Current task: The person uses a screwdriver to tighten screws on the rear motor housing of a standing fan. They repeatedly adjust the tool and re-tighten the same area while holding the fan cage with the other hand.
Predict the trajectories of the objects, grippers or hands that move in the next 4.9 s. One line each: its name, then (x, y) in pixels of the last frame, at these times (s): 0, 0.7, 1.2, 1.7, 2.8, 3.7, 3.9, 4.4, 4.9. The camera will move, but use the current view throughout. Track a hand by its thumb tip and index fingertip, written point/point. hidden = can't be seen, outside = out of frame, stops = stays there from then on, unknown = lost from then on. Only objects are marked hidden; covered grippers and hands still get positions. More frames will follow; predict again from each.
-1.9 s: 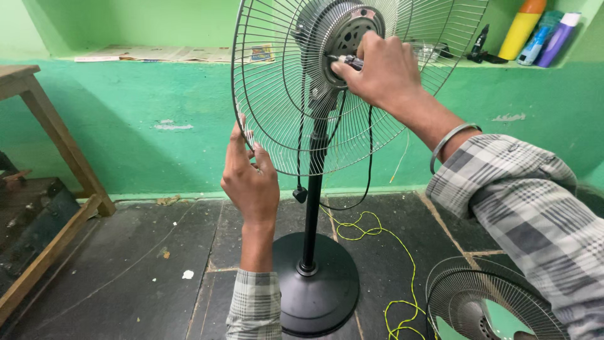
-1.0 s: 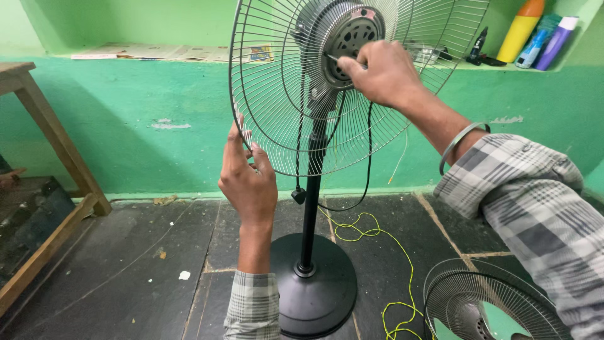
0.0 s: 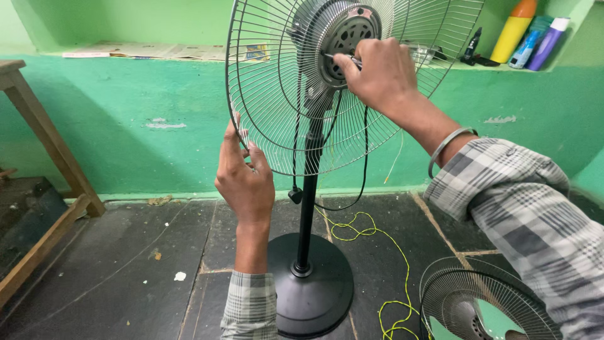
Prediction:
right hand: (337, 60)/(362, 67) (342, 52)/(356, 73) (336, 62)/(353, 71) (339, 59)/(359, 67) (334, 68)/(360, 61) (336, 66)/(360, 54) (338, 56)/(363, 70) (336, 65)/(358, 62) (337, 65)/(358, 60)

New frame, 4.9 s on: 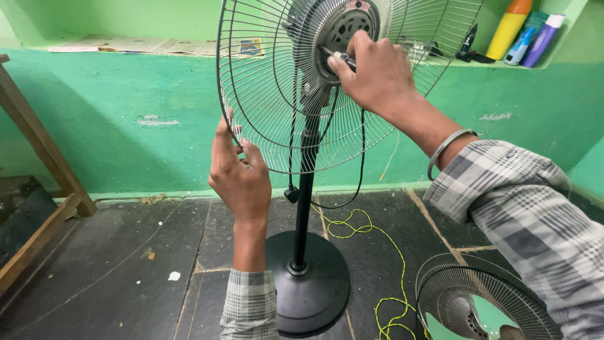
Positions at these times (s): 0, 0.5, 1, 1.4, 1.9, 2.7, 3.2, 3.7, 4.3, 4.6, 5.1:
right hand: (334, 62)/(355, 57) (334, 60)/(348, 72) (335, 55)/(352, 68) (335, 48)/(358, 60) (331, 52)/(361, 66) (339, 68)/(360, 54) (334, 62)/(359, 53) (339, 49)/(353, 69) (341, 49)/(363, 65) (338, 64)/(365, 55) (337, 59)/(365, 54)

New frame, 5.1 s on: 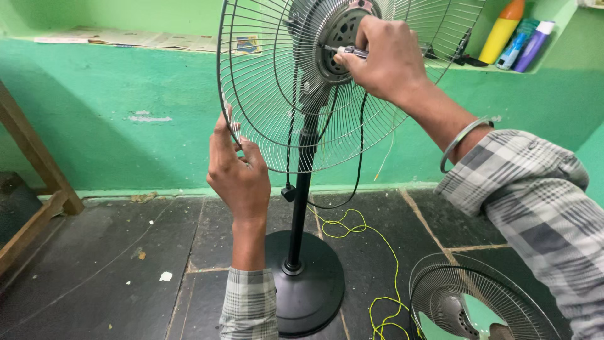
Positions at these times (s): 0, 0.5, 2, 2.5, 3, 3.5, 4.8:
small black-handled screwdriver: (348, 51) (350, 51) (346, 56) (302, 125) (273, 138) (262, 140) (241, 142)
left hand: (241, 141)/(225, 106) (241, 140)/(225, 106) (238, 129)/(212, 112) (298, 137)/(314, 126) (281, 134)/(285, 135) (270, 130)/(274, 134) (252, 133)/(254, 135)
right hand: (337, 56)/(365, 52) (336, 56)/(363, 52) (334, 66)/(356, 46) (305, 137)/(300, 115) (326, 81)/(327, 69) (318, 42)/(331, 38) (319, 47)/(326, 41)

